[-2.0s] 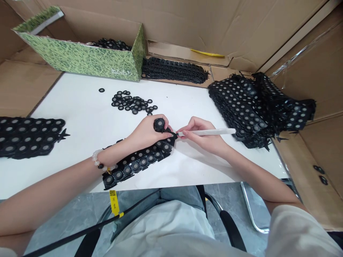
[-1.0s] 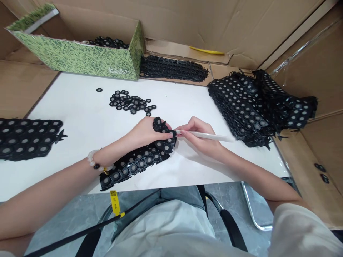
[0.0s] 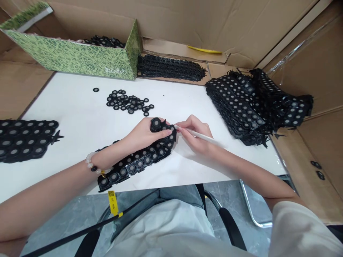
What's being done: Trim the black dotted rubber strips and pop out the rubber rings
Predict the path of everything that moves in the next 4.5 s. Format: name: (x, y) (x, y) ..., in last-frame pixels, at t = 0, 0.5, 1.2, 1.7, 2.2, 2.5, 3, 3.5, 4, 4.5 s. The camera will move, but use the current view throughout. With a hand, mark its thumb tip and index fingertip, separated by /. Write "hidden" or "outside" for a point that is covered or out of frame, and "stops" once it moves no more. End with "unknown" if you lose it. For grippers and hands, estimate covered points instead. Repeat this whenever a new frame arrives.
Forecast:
white craft knife: (199, 136) (209, 124) (204, 133) (206, 127) (210, 121) (213, 128) (209, 132) (207, 134) (200, 137) (205, 121)
black dotted rubber strip with star-shaped tabs: (139, 157) (142, 153) (140, 161) (140, 152) (141, 150) (142, 151) (142, 156) (141, 157) (142, 159) (139, 153)
left hand: (174, 131)/(171, 129) (163, 117)/(156, 121) (170, 127)/(160, 137) (165, 120)/(162, 106) (168, 130)/(165, 125) (170, 129)/(166, 127) (171, 131)/(167, 132) (171, 128)/(166, 131) (171, 129)/(168, 132) (169, 127)/(163, 125)
right hand: (178, 128)/(181, 131) (187, 118)/(188, 116) (182, 128)/(180, 125) (191, 123)/(189, 117) (194, 115)/(192, 112) (187, 123)/(189, 120) (181, 128)/(182, 131) (182, 128)/(183, 131) (179, 128)/(179, 131) (183, 120)/(188, 125)

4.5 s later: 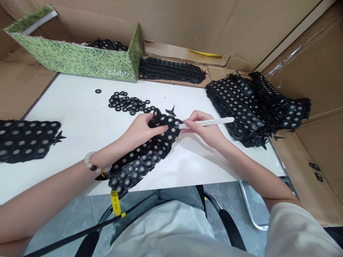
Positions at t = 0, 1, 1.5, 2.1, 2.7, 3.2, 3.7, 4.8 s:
white craft knife: (205, 123) (201, 135) (198, 138) (217, 117) (200, 140) (187, 157) (241, 88) (187, 146)
black dotted rubber strip with star-shaped tabs: (140, 154) (141, 159) (142, 161) (142, 152) (142, 156) (141, 155) (137, 110) (166, 127)
black dotted rubber strip: hidden hidden hidden hidden hidden (156, 156) (203, 105) (229, 104)
left hand: (170, 128)/(164, 126) (173, 130)/(169, 128) (174, 132)/(169, 133) (168, 131)/(162, 129) (173, 133)/(172, 130) (164, 116)/(157, 122) (128, 84)/(117, 93) (177, 143)/(169, 142)
right hand: (184, 121)/(189, 126) (179, 129)/(183, 131) (178, 130)/(181, 133) (199, 108)/(199, 121) (177, 135)/(182, 137) (175, 143)/(173, 144) (225, 95)/(236, 102) (175, 141)/(173, 140)

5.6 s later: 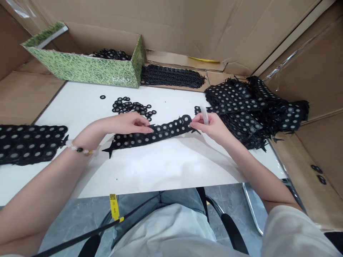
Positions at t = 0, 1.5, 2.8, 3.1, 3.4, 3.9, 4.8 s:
white craft knife: (205, 116) (197, 121) (207, 134) (206, 134) (210, 133) (206, 136) (203, 146)
left hand: (153, 133)/(144, 135) (171, 136)/(171, 130) (174, 136)/(172, 137) (172, 136)/(173, 131) (173, 135)/(172, 126) (172, 135)/(171, 124) (173, 135)/(172, 120)
right hand: (188, 124)/(194, 126) (186, 131)/(189, 132) (181, 134)/(182, 131) (181, 135)/(181, 134) (183, 133)/(183, 133) (179, 134)/(179, 133) (180, 136)/(178, 136)

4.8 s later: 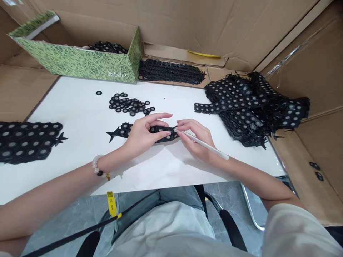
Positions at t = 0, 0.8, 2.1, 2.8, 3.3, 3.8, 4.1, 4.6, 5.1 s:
white craft knife: (203, 143) (206, 134) (206, 128) (203, 131) (194, 137) (199, 130) (204, 129) (195, 134) (191, 137)
left hand: (172, 132)/(171, 117) (171, 135)/(166, 135) (170, 128)/(166, 127) (172, 133)/(173, 131) (171, 134)/(172, 122) (171, 141)/(166, 140) (170, 138)/(164, 140) (168, 138)/(166, 138) (166, 136)/(168, 128)
right hand: (179, 133)/(177, 134) (180, 131)/(179, 132) (182, 126)/(184, 129) (179, 131)/(180, 133) (174, 132)/(175, 134) (177, 131)/(179, 133) (179, 133)/(181, 136) (176, 135)/(179, 138) (172, 136)/(174, 138)

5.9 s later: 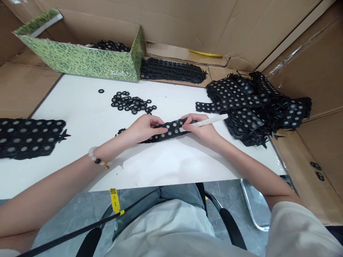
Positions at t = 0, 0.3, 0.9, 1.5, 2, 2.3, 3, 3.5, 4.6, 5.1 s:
white craft knife: (205, 122) (208, 123) (200, 125) (194, 131) (200, 128) (195, 129) (190, 133) (188, 134) (197, 132) (207, 125)
left hand: (169, 131)/(165, 132) (171, 133)/(168, 133) (170, 130)/(169, 131) (169, 130)/(170, 130) (166, 135)/(161, 136) (166, 133)/(164, 133) (168, 132)/(170, 121) (167, 132)/(169, 118) (168, 131)/(165, 133) (168, 129)/(168, 131)
right hand: (181, 127)/(186, 130) (196, 113)/(190, 129) (180, 126)/(179, 125) (176, 128)/(177, 128) (180, 127)/(181, 129) (177, 130)/(177, 131) (174, 131)/(173, 131) (174, 132)/(173, 132) (182, 130)/(173, 125) (186, 126)/(189, 129)

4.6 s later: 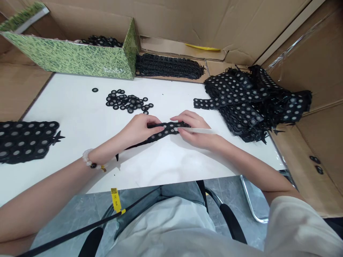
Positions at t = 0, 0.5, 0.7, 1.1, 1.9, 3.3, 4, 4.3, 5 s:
white craft knife: (196, 130) (205, 122) (197, 127) (200, 125) (193, 130) (200, 125) (193, 131) (191, 131) (199, 127)
left hand: (165, 129)/(163, 132) (165, 128)/(166, 130) (166, 128)/(167, 130) (167, 128)/(167, 129) (170, 133)/(166, 131) (166, 131)/(165, 130) (169, 132)/(170, 118) (169, 132)/(170, 117) (165, 133)/(162, 133)
right hand: (180, 129)/(170, 123) (184, 124)/(187, 127) (179, 127)/(180, 130) (181, 125)/(183, 128) (175, 127)/(176, 129) (180, 126)/(183, 130) (175, 128)/(177, 131) (173, 128)/(176, 131) (178, 128)/(182, 132)

